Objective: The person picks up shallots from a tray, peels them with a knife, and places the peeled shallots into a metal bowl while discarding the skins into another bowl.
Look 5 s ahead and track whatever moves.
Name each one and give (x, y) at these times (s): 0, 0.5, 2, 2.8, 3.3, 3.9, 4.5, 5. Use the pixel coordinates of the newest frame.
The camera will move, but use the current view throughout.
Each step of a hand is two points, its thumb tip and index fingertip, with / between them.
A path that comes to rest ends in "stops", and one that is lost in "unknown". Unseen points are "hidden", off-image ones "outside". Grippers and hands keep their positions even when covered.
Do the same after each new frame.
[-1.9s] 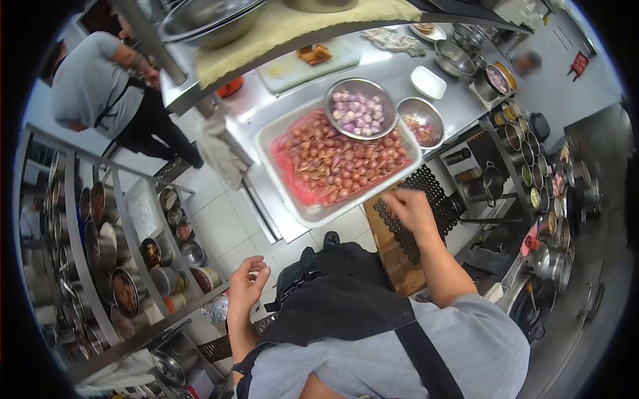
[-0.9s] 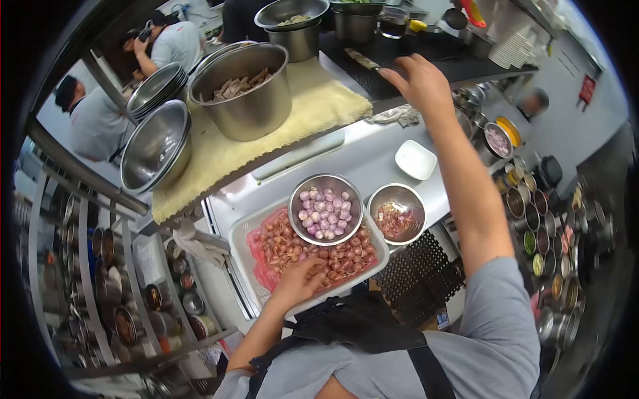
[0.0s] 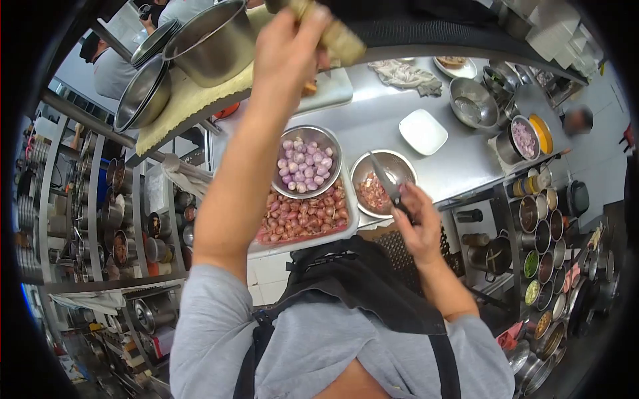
small black-handled paring knife: (389, 188) (385, 211) (389, 167) (265, 203) (232, 216) (220, 218) (221, 206) (236, 200)
tan knife sheath: (333, 34) hidden (342, 24) stops
steel bowl of shallot skins: (383, 184) (383, 184) (342, 170) (243, 192) stops
small purple shallot: hidden hidden hidden (225, 238) (219, 216) (213, 218) (217, 213) (228, 210)
left hand: (325, 13)/(327, 24) (317, 49)/(306, 37) (248, 194)/(246, 180) (228, 242)/(226, 235) (217, 216)/(222, 205) (212, 220)/(213, 209) (212, 216)/(216, 203) (229, 212)/(229, 202)
right hand: (396, 209)/(404, 185) (386, 223)/(388, 210) (376, 183)/(371, 169) (255, 208)/(261, 191) (232, 226)/(233, 212) (220, 227)/(221, 212) (222, 215)/(223, 212) (230, 214)/(230, 210)

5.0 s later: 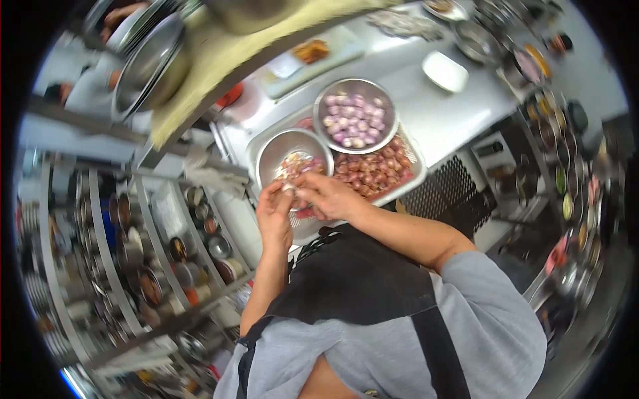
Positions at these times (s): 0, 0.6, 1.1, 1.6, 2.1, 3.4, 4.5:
small black-handled paring knife: (297, 173) (313, 163) (304, 163) (297, 170) (284, 174) (281, 177) (299, 169)
small purple shallot: (289, 189) (292, 179) (281, 181) (283, 177) (276, 174) (280, 184) (272, 181)
left hand: (292, 189)/(287, 179) (287, 181)/(286, 171) (281, 181)/(275, 176) (277, 177)/(277, 173) (273, 175)/(279, 167) (283, 187)/(277, 172) (268, 182)/(264, 171)
right hand: (299, 190)/(294, 186) (321, 170)/(315, 159) (310, 166)/(303, 159) (304, 175)/(299, 163) (298, 185)/(290, 172) (285, 184)/(283, 175) (304, 174)/(300, 159)

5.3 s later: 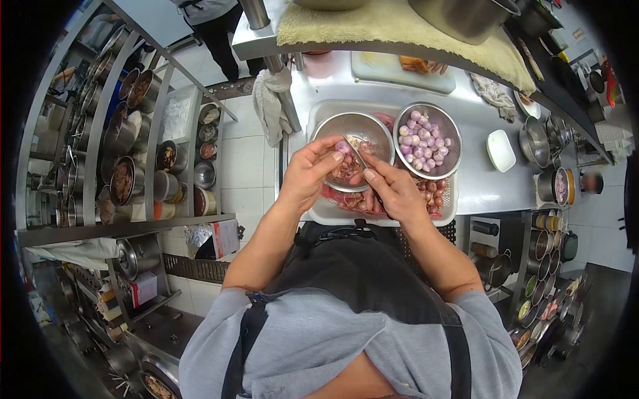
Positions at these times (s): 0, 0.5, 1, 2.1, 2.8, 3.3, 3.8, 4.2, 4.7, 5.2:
small purple shallot: (342, 148) (346, 152) (350, 157) (347, 165) (346, 156) (347, 162) (344, 157) (345, 157) (346, 162) (350, 169)
left hand: (339, 152)/(344, 136) (345, 154)/(349, 140) (347, 156)/(353, 148) (347, 167)/(351, 153) (341, 159)/(346, 146) (346, 164)/(348, 148) (342, 156)/(344, 145) (341, 159)/(344, 151) (342, 163)/(346, 149) (349, 171)/(351, 153)

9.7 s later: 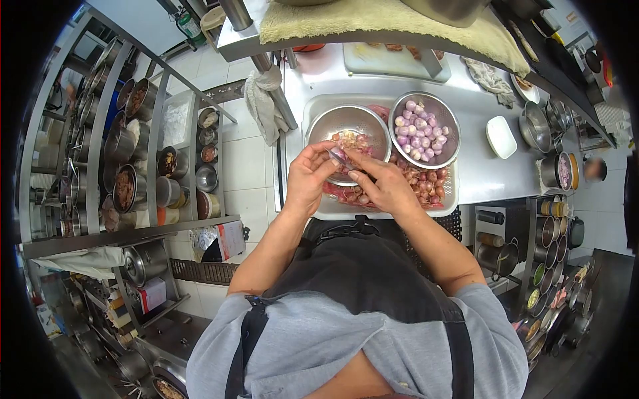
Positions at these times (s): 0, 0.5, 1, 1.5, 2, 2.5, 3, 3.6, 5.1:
small black-handled paring knife: (343, 162) (356, 146) (343, 161) (348, 153) (346, 153) (357, 149) (366, 160) (391, 161) (409, 180)
steel bowl of shallot skins: (347, 145) (347, 145) (347, 145) (347, 145) (347, 145) (347, 145) (347, 145) (357, 148) (349, 171)
left hand: (338, 158)/(334, 142) (328, 152)/(331, 138) (335, 157)/(329, 145) (329, 153)/(331, 142) (331, 159)/(333, 147) (324, 151)/(329, 141) (389, 115)/(382, 97) (350, 140)/(347, 128) (371, 190)/(373, 179)
right hand: (353, 171)/(349, 149) (365, 156)/(360, 144) (350, 170)/(346, 147) (356, 165)/(354, 146) (353, 163)/(348, 146) (364, 160)/(361, 140) (374, 169)/(372, 152) (400, 175)/(400, 163) (411, 185)/(410, 174)

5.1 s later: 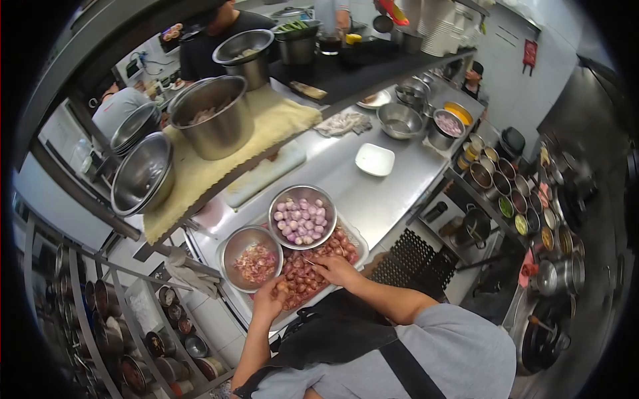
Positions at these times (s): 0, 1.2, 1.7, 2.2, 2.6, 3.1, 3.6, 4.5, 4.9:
small black-handled paring knife: (312, 262) (257, 289) (255, 289) (254, 280) (263, 284) (250, 293) (253, 293) (248, 281) (246, 280)
small brownish shallot: (282, 286) (251, 288) (250, 291) (255, 290) (242, 293) (242, 291) (243, 290) (254, 289) (252, 287)
left hand: (288, 289)/(286, 281) (249, 289)/(246, 279) (255, 294)/(245, 285) (257, 294)/(250, 282) (241, 297)/(238, 285) (237, 293)/(240, 283) (243, 294)/(239, 283) (255, 295)/(247, 283) (255, 292)/(250, 280)
right hand: (315, 265)/(311, 257) (268, 294)/(261, 282) (264, 295)/(255, 281) (265, 288)/(259, 282) (271, 290)/(260, 276) (265, 299)/(254, 286) (266, 300)/(254, 285) (261, 288)/(261, 285) (258, 288)/(260, 283)

